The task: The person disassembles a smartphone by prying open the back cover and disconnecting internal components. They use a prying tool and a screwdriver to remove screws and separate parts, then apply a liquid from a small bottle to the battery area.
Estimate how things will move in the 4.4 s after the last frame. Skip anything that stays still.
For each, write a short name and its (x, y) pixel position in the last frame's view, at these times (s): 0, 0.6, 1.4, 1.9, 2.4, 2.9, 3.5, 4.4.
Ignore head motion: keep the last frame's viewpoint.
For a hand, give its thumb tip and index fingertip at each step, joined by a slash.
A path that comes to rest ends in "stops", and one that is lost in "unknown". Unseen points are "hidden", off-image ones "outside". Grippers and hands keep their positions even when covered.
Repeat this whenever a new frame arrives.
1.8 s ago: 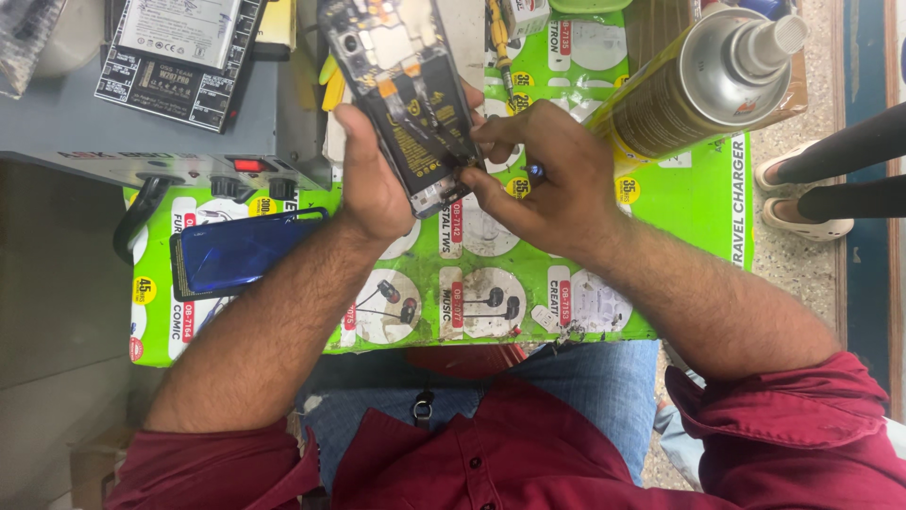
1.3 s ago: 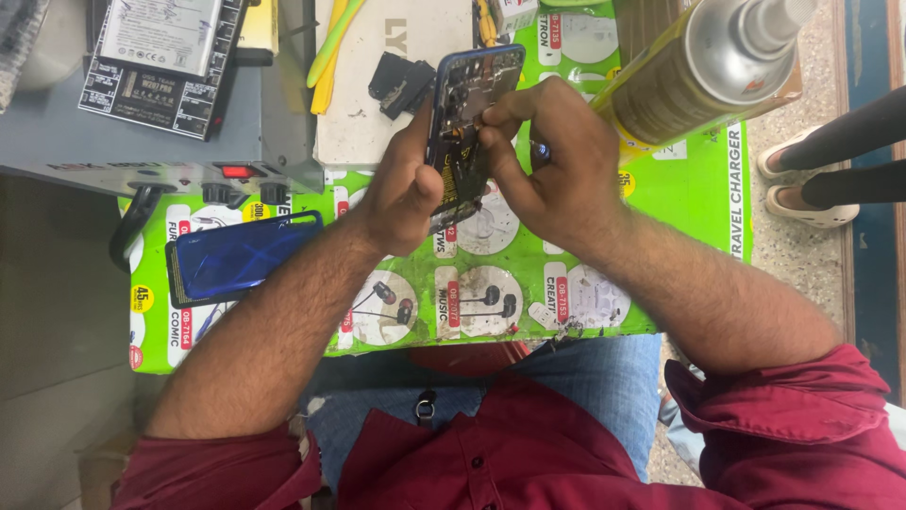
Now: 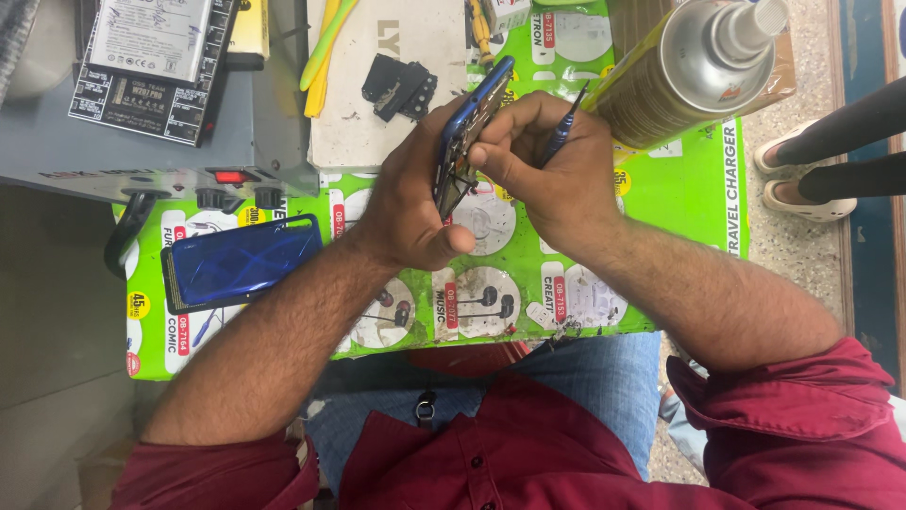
opened smartphone with exposed battery: (469, 137) (470, 137) (474, 137) (474, 136) (439, 119) (375, 98) (298, 122) (339, 92)
blue precision screwdriver: (562, 129) (565, 128) (567, 129) (564, 134) (558, 150) (574, 131) (513, 136) (448, 205)
black flex ribbon cable: hidden hidden hidden hidden hidden (468, 174) (421, 80) (443, 63)
left hand: (472, 244)/(467, 109) (478, 244)/(471, 112) (480, 239)/(479, 121) (477, 235)/(477, 116) (391, 177)/(453, 98) (254, 105)/(416, 88) (316, 244)/(303, 74) (254, 122)/(366, 54)
right hand: (479, 155)/(495, 145) (481, 155)/(495, 146) (484, 153)/(497, 146) (481, 153)/(502, 149) (489, 152)/(508, 114) (512, 131)/(520, 121) (458, 143)/(456, 115) (480, 221)/(446, 188)

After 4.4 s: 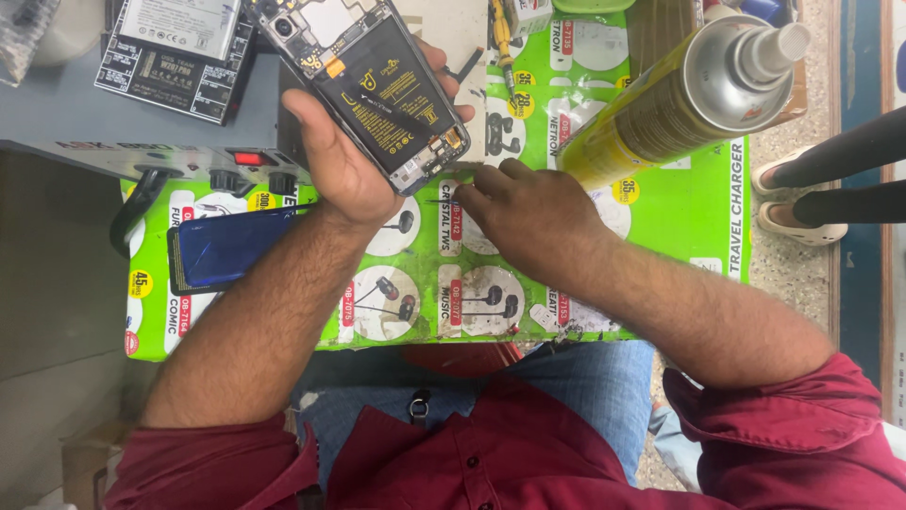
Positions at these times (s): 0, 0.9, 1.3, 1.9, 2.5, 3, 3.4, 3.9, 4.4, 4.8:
opened smartphone with exposed battery: (369, 82) (402, 89) (414, 95) (445, 112) (443, 118) (442, 116) (423, 103) (371, 88) (374, 94) (381, 100)
left hand: (284, 105)/(398, 47) (326, 88)/(444, 73) (356, 99)/(453, 81) (387, 88)/(483, 124) (369, 81)/(479, 121) (365, 79)/(476, 113) (324, 98)/(449, 77) (255, 122)/(393, 47) (277, 136)/(405, 52) (306, 160)/(423, 61)
right hand: (494, 220)/(462, 186) (480, 171)/(477, 150) (482, 171)/(483, 166) (488, 181)/(491, 169) (484, 187)/(487, 166) (485, 196)/(487, 171) (496, 170)/(502, 157) (497, 171)/(524, 150) (502, 163)/(530, 146) (491, 156)/(519, 138)

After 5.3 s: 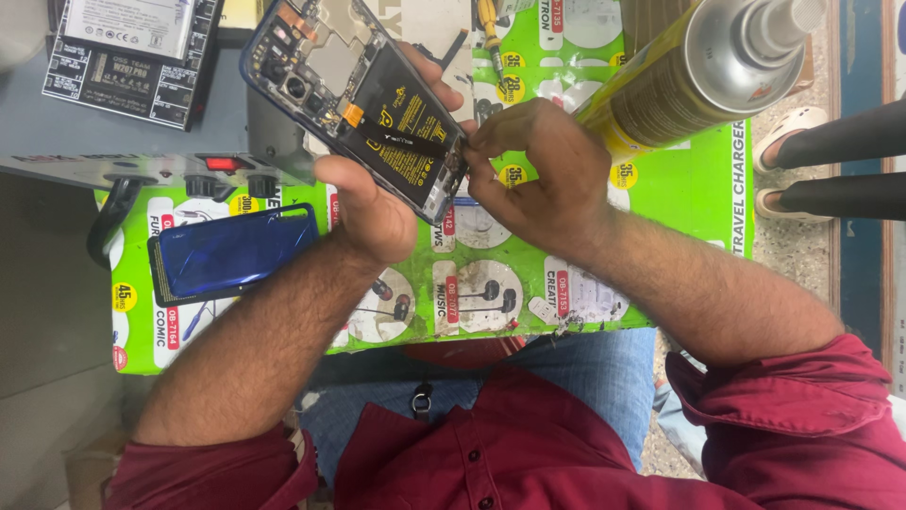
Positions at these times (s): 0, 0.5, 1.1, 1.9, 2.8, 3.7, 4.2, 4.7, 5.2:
opened smartphone with exposed battery: (368, 108) (372, 107) (369, 115) (366, 108) (477, 166) (448, 193) (430, 140) (430, 220) (384, 207)
left hand: (321, 182)/(418, 73) (325, 176)/(420, 77) (319, 207)/(419, 82) (296, 203)/outside (444, 174)/(442, 81) (438, 141)/(435, 120) (362, 67)/(352, 59) (461, 150)/(453, 150) (425, 116)/(415, 117)
right hand: (470, 152)/(489, 146) (463, 152)/(492, 158) (480, 155)/(491, 147) (493, 121)/(476, 103) (503, 128)/(485, 101) (488, 130)/(469, 110) (483, 195)/(539, 124) (531, 143)/(539, 130) (486, 156)/(470, 131)

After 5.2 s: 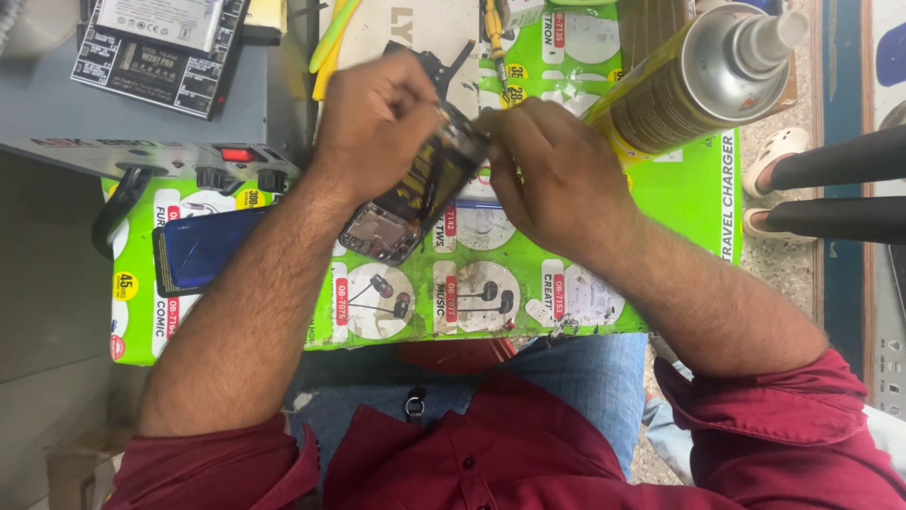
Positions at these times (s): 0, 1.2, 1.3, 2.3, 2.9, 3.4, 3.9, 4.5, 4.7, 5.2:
opened smartphone with exposed battery: (415, 187) (416, 285) stops
yellow-handled utility knife: (330, 57) (330, 57) (330, 57) (356, 85) (548, 274) (517, 284) (511, 279) stops
left hand: (439, 116)/(430, 116) (481, 226)/(482, 220) (481, 226)/(482, 220) (474, 230)/(472, 225) (475, 255)/(482, 246) (473, 256)/(485, 255) stops
right hand: (499, 153)/(486, 129) (352, 37)/(371, 28) (361, 36)/(379, 31) (374, 75)/(391, 46) (581, 280)/(551, 259) (548, 288)/(538, 262) (546, 284)/(528, 256) (553, 279)/(528, 257) stops

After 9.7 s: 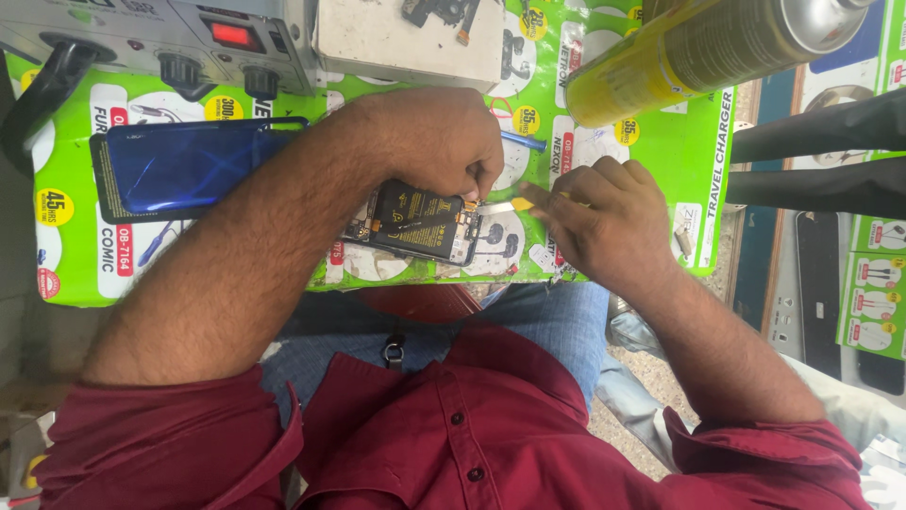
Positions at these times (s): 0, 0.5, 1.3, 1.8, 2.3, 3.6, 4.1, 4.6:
yellow-handled utility knife: (524, 204) (522, 206) (518, 207) (513, 208) (511, 210) (541, 182) stops
left hand: (467, 197)/(475, 197) (466, 197)/(474, 197) (466, 198)/(473, 196) (458, 190)/(472, 192) (453, 208)/(460, 204) outside outside outside
right hand: (537, 218)/(523, 191) (534, 222)/(521, 193) (525, 220)/(520, 195) (520, 220)/(518, 194) (519, 222)/(515, 198) (547, 195)/(550, 167) stops

